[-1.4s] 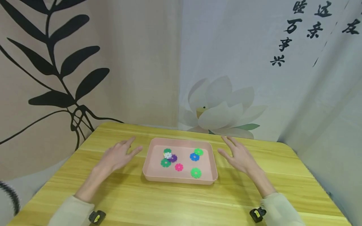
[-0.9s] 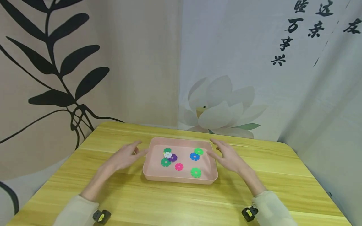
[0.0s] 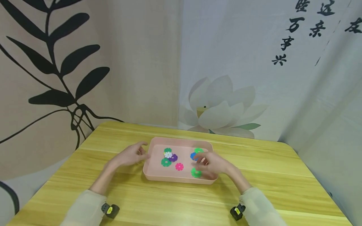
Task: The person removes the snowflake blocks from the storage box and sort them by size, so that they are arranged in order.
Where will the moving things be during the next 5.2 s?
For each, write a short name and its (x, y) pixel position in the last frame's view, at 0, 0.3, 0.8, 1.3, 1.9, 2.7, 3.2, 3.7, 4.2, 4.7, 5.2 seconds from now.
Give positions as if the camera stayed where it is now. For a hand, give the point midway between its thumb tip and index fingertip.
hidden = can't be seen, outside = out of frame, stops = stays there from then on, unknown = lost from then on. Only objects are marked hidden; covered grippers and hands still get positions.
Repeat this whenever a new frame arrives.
light green snowflake block: (196, 173) (195, 173) (194, 170) (201, 158) (217, 150) (214, 158) stops
right hand: (191, 164) (191, 170) (192, 170) (198, 157) (214, 148) (212, 156) (211, 158) (212, 152) (209, 145) (198, 144) (189, 147)

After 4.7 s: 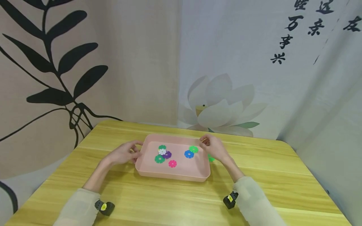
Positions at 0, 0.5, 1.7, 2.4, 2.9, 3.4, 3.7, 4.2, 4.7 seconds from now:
light green snowflake block: (193, 149) (193, 149) (188, 154) (189, 154) (198, 151) (210, 149) (217, 151) (223, 156) (221, 157)
right hand: (197, 142) (187, 145) (182, 155) (185, 152) (195, 148) (207, 147) (215, 149) (221, 154) (220, 156)

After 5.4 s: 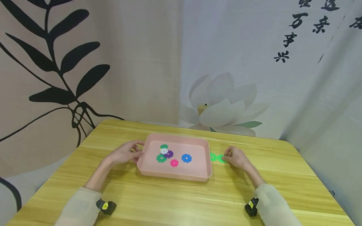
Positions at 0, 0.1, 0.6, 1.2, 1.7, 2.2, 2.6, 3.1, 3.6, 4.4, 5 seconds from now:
blue snowflake block: (187, 158) (187, 158) (187, 158) (187, 158) (187, 158) (186, 158) (187, 158) (188, 155) (200, 148) (222, 148) (232, 156)
right hand: (221, 157) (221, 156) (218, 148) (203, 144) (189, 149) (183, 156) (183, 158) (185, 153) (197, 146) (221, 146) (230, 155)

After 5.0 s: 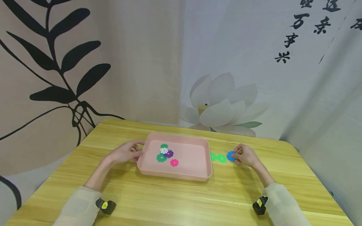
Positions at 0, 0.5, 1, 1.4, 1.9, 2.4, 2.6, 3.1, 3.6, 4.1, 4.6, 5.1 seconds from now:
purple snowflake block: (169, 154) (169, 154) (169, 154) (169, 154) (169, 154) (169, 154) (169, 154) (169, 154) (169, 153) (169, 155) (173, 152) (183, 147)
right hand: (230, 155) (230, 158) (230, 157) (227, 151) (212, 145) (195, 144) (189, 146) (176, 149) (166, 152) (165, 155) (169, 152) (180, 146)

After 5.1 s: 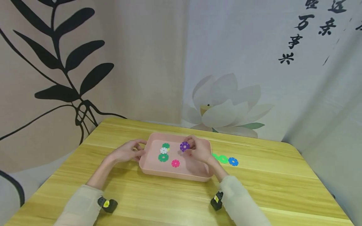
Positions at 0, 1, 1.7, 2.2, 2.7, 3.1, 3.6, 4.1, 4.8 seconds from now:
purple snowflake block: (185, 147) (213, 146) (237, 155) (244, 161) (243, 162) stops
right hand: (182, 146) (210, 144) (234, 153) (243, 159) (241, 161) (240, 155) (225, 146) (207, 143) (180, 149)

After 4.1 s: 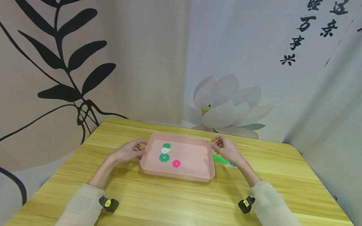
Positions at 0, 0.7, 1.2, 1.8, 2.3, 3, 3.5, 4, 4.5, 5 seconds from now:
large dark green snowflake block: (164, 158) (164, 158) (164, 158) (164, 157) (163, 157) (178, 150) (201, 145) (224, 146) (246, 155) (255, 163)
right hand: (208, 144) (181, 149) (167, 155) (162, 157) (161, 157) (176, 148) (199, 144) (223, 145) (244, 153) (254, 163)

